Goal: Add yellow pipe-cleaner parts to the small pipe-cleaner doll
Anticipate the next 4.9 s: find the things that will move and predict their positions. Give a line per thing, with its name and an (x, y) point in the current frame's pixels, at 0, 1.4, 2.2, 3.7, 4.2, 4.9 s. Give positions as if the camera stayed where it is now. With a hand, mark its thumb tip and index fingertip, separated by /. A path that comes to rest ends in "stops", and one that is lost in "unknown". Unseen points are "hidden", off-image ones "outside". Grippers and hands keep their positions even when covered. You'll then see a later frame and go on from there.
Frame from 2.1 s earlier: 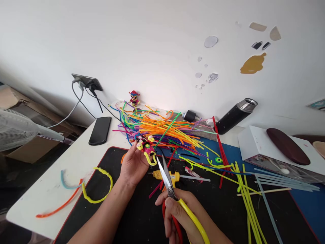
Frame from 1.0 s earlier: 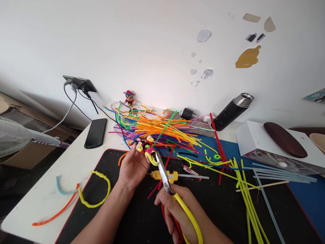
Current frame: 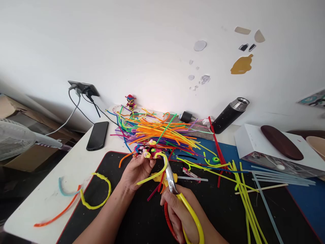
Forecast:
scissors with red and yellow handles: (173, 188) (173, 190) (170, 191) (170, 195) (170, 194) (168, 202)
hooked yellow pipe cleaner: (158, 173) (161, 177) (157, 175) (155, 178) (155, 179) (151, 182)
left hand: (146, 155)/(144, 152) (152, 158)/(148, 154) (156, 158)/(153, 148) (154, 158)/(150, 144) (155, 158)/(152, 147) (148, 159)/(146, 144)
right hand: (165, 188)/(160, 203) (165, 189)/(161, 202) (161, 191)/(158, 203) (159, 196)/(159, 207) (160, 202)/(158, 203) (171, 218)/(153, 210)

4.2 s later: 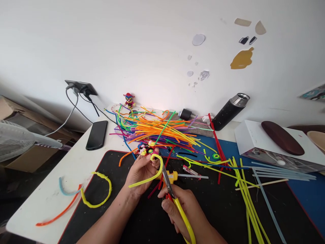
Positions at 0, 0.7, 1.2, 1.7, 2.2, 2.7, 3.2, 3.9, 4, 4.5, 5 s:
small multicolored pipe-cleaner doll: (147, 149) (142, 151) (140, 150) (146, 156) (144, 157) (143, 157) stops
scissors with red and yellow handles: (170, 192) (167, 200) (181, 193) (173, 211) (177, 217) (181, 219) (184, 210) (180, 210) (180, 210) (180, 209) (180, 207)
hooked yellow pipe cleaner: (154, 177) (151, 180) (150, 179) (149, 186) (149, 188) (146, 183) (148, 186) stops
left hand: (154, 156)/(151, 145) (148, 157)/(145, 143) (146, 156)/(142, 143) (152, 164)/(149, 147) (148, 167)/(147, 151) (149, 168)/(146, 151) (149, 170)/(146, 154) stops
right hand: (160, 200)/(159, 200) (171, 216)/(154, 208) (179, 198)/(165, 202) (172, 221)/(157, 225) outside/(160, 226) (187, 238)/(160, 220) (179, 216)/(170, 223) (169, 221)/(171, 230) (168, 220)/(171, 230) (166, 217)/(172, 228) (170, 214)/(172, 226)

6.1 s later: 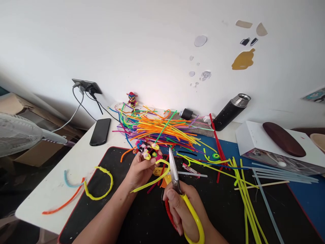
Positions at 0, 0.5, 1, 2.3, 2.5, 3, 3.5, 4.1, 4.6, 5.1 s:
small multicolored pipe-cleaner doll: (150, 151) (142, 147) (142, 148) (152, 160) (154, 160) (155, 159) (154, 160) (153, 159) (155, 157) (157, 157)
scissors with red and yellow handles: (177, 186) (184, 192) (190, 190) (183, 167) stops
hooked yellow pipe cleaner: (157, 180) (151, 173) (151, 176) (159, 190) (158, 190) (153, 193) (158, 189) (159, 189) (161, 188) (163, 190)
left hand: (156, 158)/(154, 144) (149, 153)/(145, 141) (149, 154)/(145, 140) (160, 172)/(157, 157) (162, 172)/(158, 156) (162, 169)/(160, 155) (160, 172)/(159, 156) (160, 170)/(159, 155) (162, 166)/(160, 153) (164, 168)/(161, 154)
right hand: (166, 188)/(163, 203) (174, 194)/(174, 205) (189, 202)/(188, 190) (171, 177)/(169, 184) (167, 181)/(168, 189) (159, 184)/(160, 194) (173, 180)/(165, 186) (170, 178)/(169, 179) (172, 173)/(170, 173) (174, 171)/(172, 175)

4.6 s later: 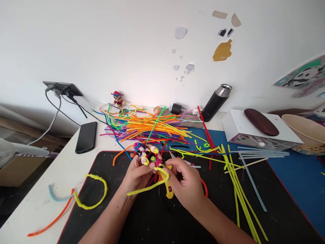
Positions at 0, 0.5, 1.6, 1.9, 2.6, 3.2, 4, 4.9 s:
small multicolored pipe-cleaner doll: (148, 155) (150, 155) (151, 163) (152, 163) (155, 162) (155, 161) (156, 161) (152, 160)
hooked yellow pipe cleaner: (157, 184) (159, 186) (156, 185) (152, 188) (142, 200) (142, 198) (142, 199) (153, 183)
left hand: (156, 163)/(153, 150) (158, 164)/(154, 151) (163, 168)/(159, 157) (163, 170)/(160, 158) (165, 167)/(161, 157) (164, 166)/(160, 156) (164, 167)/(161, 157) (163, 165)/(157, 155)
right hand: (166, 168)/(164, 168) (168, 165)/(167, 169) (172, 168)/(170, 172) (173, 167)/(170, 169) (171, 169)/(170, 169) (170, 167)/(170, 169) (170, 169)/(170, 170) (172, 165)/(172, 168)

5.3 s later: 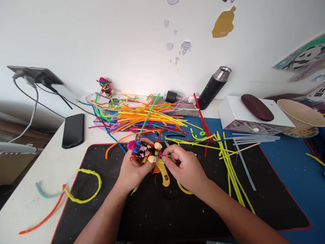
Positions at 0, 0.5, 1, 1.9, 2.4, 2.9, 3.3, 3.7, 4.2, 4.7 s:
hooked yellow pipe cleaner: (136, 188) (135, 189) (134, 188) (145, 172) (147, 171) (147, 171) (147, 171) (143, 177) (137, 189) (136, 185)

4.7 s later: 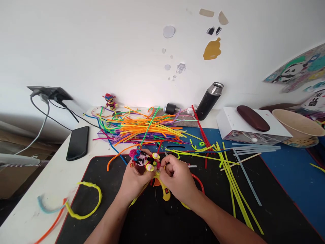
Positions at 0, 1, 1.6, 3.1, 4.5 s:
small multicolored pipe-cleaner doll: (146, 161) (146, 159) (147, 159) (149, 158) (142, 156)
hooked yellow pipe cleaner: (136, 199) (148, 182) (149, 181) (151, 182) (152, 181)
left hand: (162, 169)/(152, 157) (157, 167)/(152, 156) (158, 166)/(153, 155) (158, 164)/(154, 157) (154, 161)/(147, 152)

